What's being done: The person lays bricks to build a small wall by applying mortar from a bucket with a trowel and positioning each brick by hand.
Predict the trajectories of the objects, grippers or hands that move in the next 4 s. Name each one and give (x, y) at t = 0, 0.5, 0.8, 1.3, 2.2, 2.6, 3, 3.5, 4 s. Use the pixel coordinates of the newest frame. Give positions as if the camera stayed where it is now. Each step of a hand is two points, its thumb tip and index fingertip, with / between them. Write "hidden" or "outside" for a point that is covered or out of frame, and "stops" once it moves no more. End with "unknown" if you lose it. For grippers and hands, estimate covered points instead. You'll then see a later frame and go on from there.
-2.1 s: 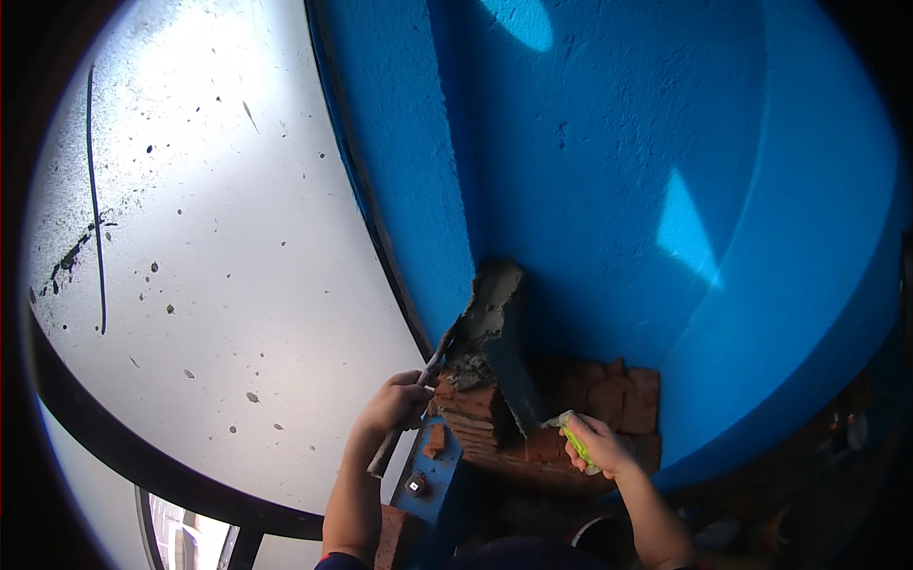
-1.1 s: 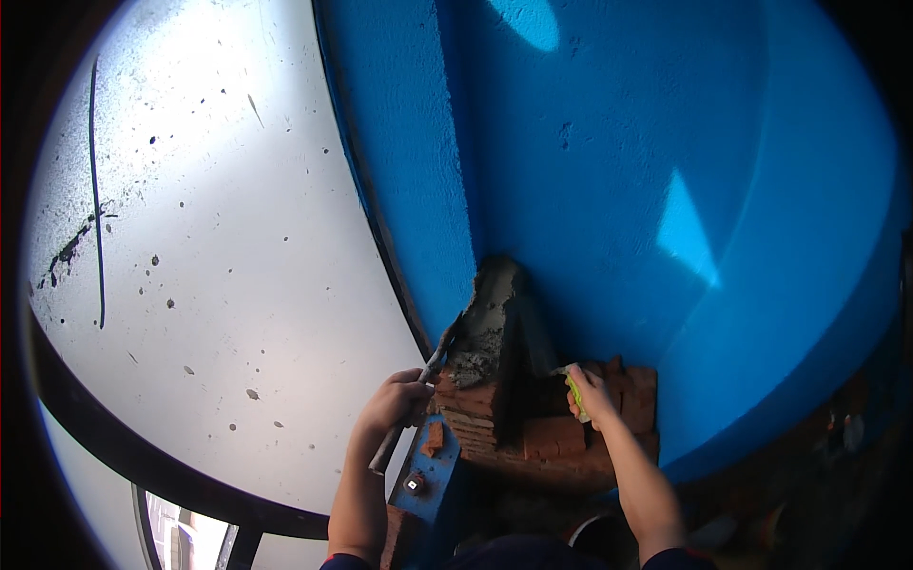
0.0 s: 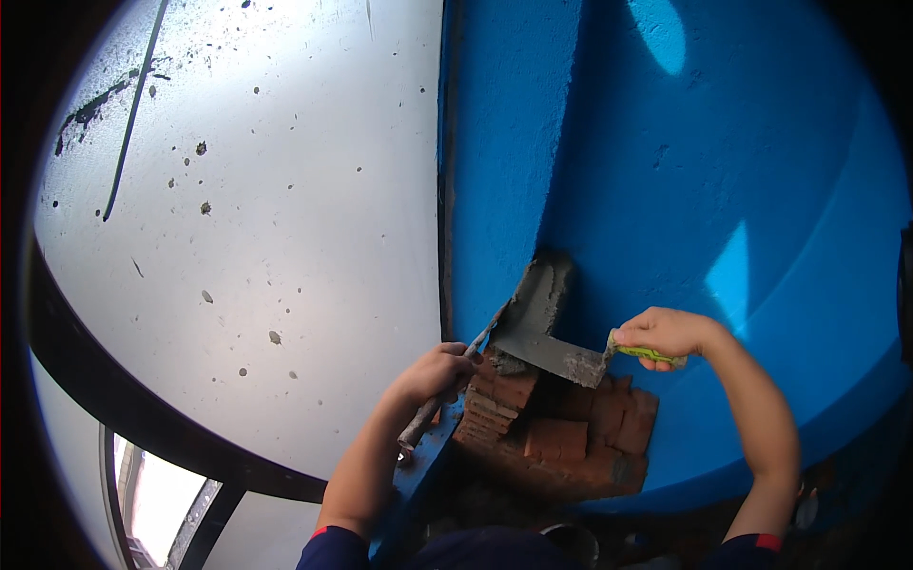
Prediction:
square trowel with green handle: (582, 362) (589, 345) (579, 388) (584, 375) (558, 395) (554, 430) (565, 373) (576, 376) (606, 300)
long metal brick cleaver trowel: (456, 370) (454, 381) (452, 389) (451, 394) (439, 408) (442, 426) (441, 434) (454, 433) (456, 414)
left hand: (475, 368)/(481, 365) (468, 384)/(475, 380) (466, 392)/(472, 388) (463, 401)/(472, 393) (439, 428)/(449, 412) (448, 441)/(455, 423) (451, 448)/(458, 430) (462, 448)/(471, 430) (456, 445)/(467, 428)
right hand: (618, 336)/(621, 350) (620, 334)/(628, 349) (611, 372)/(620, 386) (614, 352)/(618, 368) (535, 433)/(540, 424) (533, 475)/(538, 466) (563, 439)/(574, 428) (619, 418)/(632, 414) (630, 318)/(651, 334)

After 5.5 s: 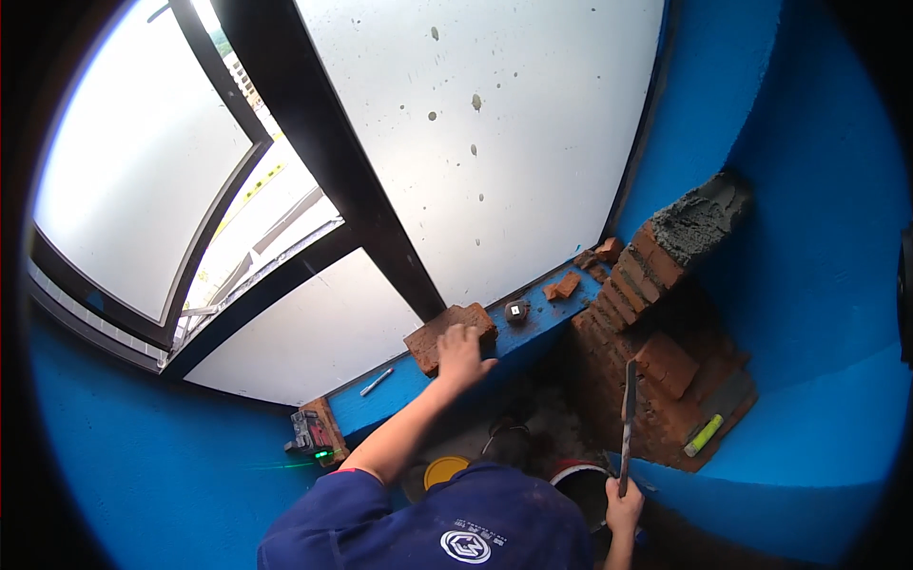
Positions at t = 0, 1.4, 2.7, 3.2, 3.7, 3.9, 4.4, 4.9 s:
long metal brick cleaver trowel: (628, 427) (609, 499) (591, 506) (573, 508) (569, 500) (571, 497) (591, 521) (724, 463)
whole red brick: hidden (461, 341) (460, 350) (502, 266) (670, 226) (675, 285) (708, 338) (717, 350)
broken flat brick piece: (445, 336) (399, 397) (408, 405) (408, 405) (408, 405) hidden hidden hidden
left hand: (492, 363)/(475, 332) (401, 410)/(385, 377) (435, 334)/(499, 335) (455, 261)/(518, 250) (670, 213)/(692, 231) (686, 265)/(712, 278) (719, 326)/(747, 364) (717, 370)/(724, 337)
right hand: (609, 481)/(613, 485) (609, 551)/(616, 552) (581, 542)/(582, 546) (560, 536)/(559, 537) (550, 525)/(550, 528) (554, 523)/(554, 528) (554, 545)/(553, 553) (655, 522)/(649, 520)

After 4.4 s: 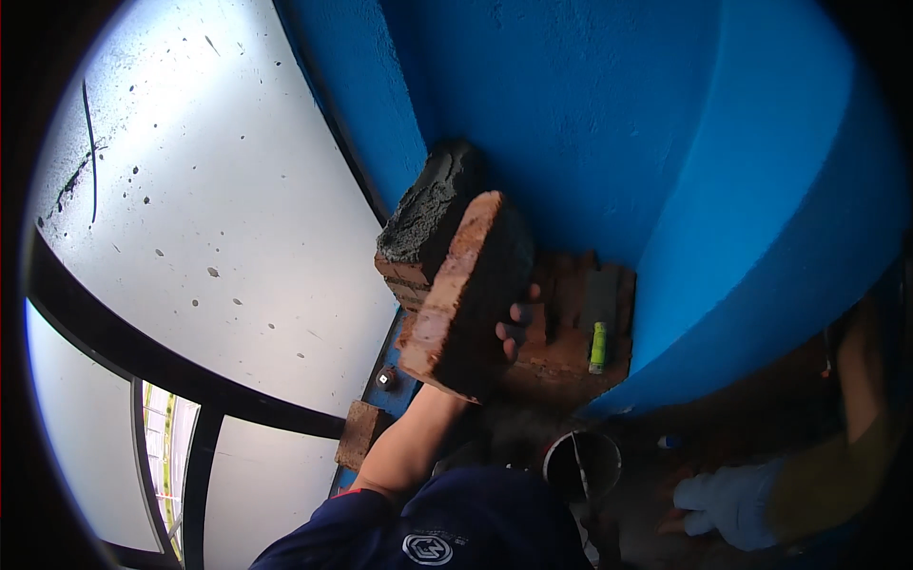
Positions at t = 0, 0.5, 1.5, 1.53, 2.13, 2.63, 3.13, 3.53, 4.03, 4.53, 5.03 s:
long metal brick cleaver trowel: (583, 477) (612, 354) (542, 250) (549, 249) (538, 248) (543, 239) (567, 240) (556, 219) (581, 232) (621, 144) (569, 133)
whole red brick: (468, 296) (508, 289) (509, 261) (516, 261) (513, 260) (519, 259) (523, 261) (519, 253) (521, 246) (509, 256) (510, 280)
left hand: (437, 291)/(494, 291) (501, 310)/(487, 280) (511, 282)/(490, 266) (512, 282)/(491, 266) (510, 284)/(488, 267) (511, 282)/(489, 268) (509, 277)/(489, 261) (515, 274)/(493, 259) (510, 266)/(490, 250) (507, 256)/(488, 242) (502, 266)/(492, 260)
right hand: (575, 518)/(584, 523) (601, 446)/(598, 448) (605, 339)/(607, 350) (607, 336)/(610, 347) (593, 329)/(597, 351) (605, 312)/(603, 340) (604, 302)/(616, 326) (597, 302)/(594, 333) (612, 296)/(610, 325) (629, 263)/(618, 288) (602, 262)/(585, 290)

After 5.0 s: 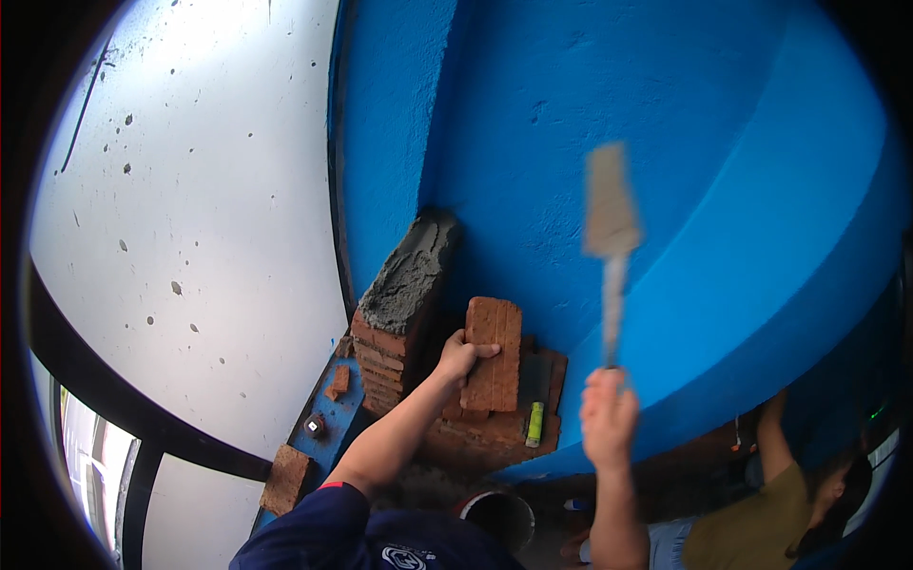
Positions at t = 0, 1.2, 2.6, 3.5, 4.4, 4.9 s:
long metal brick cleaver trowel: (615, 264) (508, 367) (536, 374) (518, 448) (531, 411) (511, 333)
whole red brick: (491, 353) (485, 406) (411, 215) (435, 232) (414, 241) (421, 242)
left hand: (497, 344)/(484, 334) (446, 360)/(492, 361) (426, 228)/(405, 226) (449, 252)/(430, 212) (484, 323)/(456, 281) (484, 255)/(468, 244)
right hand: (616, 373)/(592, 390) (504, 451)/(470, 444) (482, 445)/(488, 434) (486, 505)/(488, 503) (522, 472)/(521, 475) (529, 361)/(514, 373)

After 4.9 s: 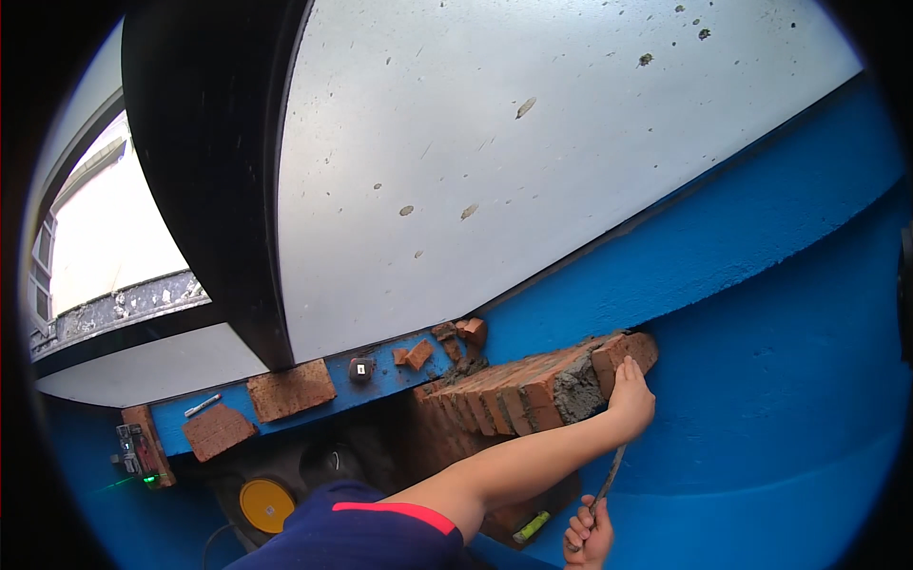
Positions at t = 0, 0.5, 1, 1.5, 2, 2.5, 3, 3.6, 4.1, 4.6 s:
long metal brick cleaver trowel: (611, 473) (599, 478) (684, 403) (671, 379) (667, 380) (573, 513) (475, 525) (592, 483) (726, 397) (554, 351)
left hand: (642, 402)/(636, 380) (643, 398)/(633, 379) (636, 395)/(629, 371) (634, 393)/(630, 368) (632, 395)/(626, 372) (367, 456)/(366, 447) (226, 439)/(223, 432) (334, 476)/(330, 469) (350, 461)/(346, 455) (359, 440)/(355, 433)
right hand: (604, 501)/(586, 500) (599, 500)/(578, 499) (667, 468)/(679, 449) (670, 433)/(674, 416) (670, 434)/(674, 416) (506, 519)/(491, 530) (453, 549)/(453, 552) (454, 559)/(457, 559) (722, 483)/(715, 485) (559, 390)/(542, 392)

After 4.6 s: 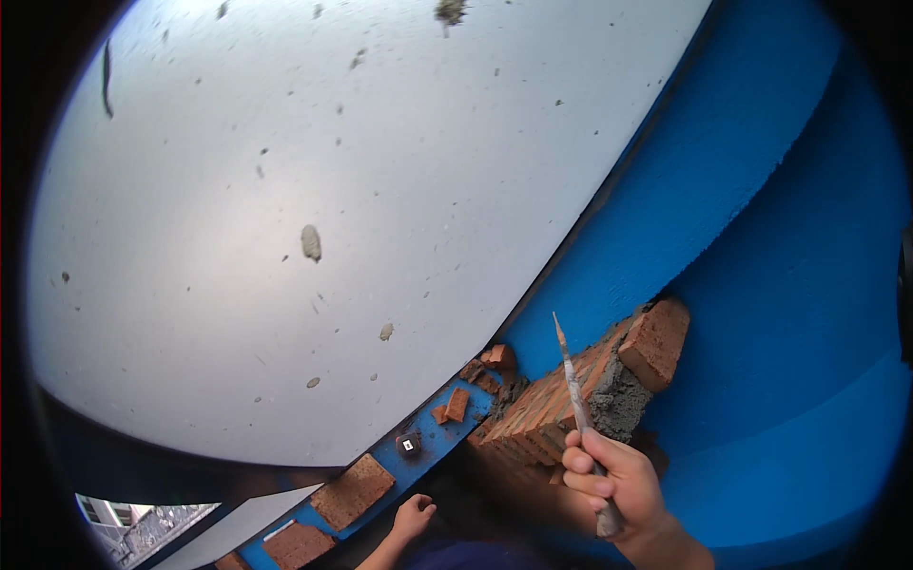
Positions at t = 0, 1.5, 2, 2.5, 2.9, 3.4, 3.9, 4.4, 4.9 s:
long metal brick cleaver trowel: (573, 392) (766, 315) (536, 369) (578, 356) (601, 348) (668, 417) (630, 454) (607, 445) (620, 450)
left hand: (435, 507)/(429, 502) (429, 499)/(423, 494) (428, 512)/(423, 508) (417, 508)/(412, 504) (416, 506)/(410, 502) (413, 502)/(410, 500) (507, 453)/(508, 446) (476, 500)/(476, 496) (566, 409)/(567, 398)
right hand: (593, 431)/(575, 442) (759, 372)/(731, 394) (505, 387)/(497, 406) (560, 360)/(553, 377) (584, 356)/(575, 375) (609, 485)/(594, 487) (602, 508)/(600, 508) (585, 470)/(572, 483) (601, 482)/(582, 479)

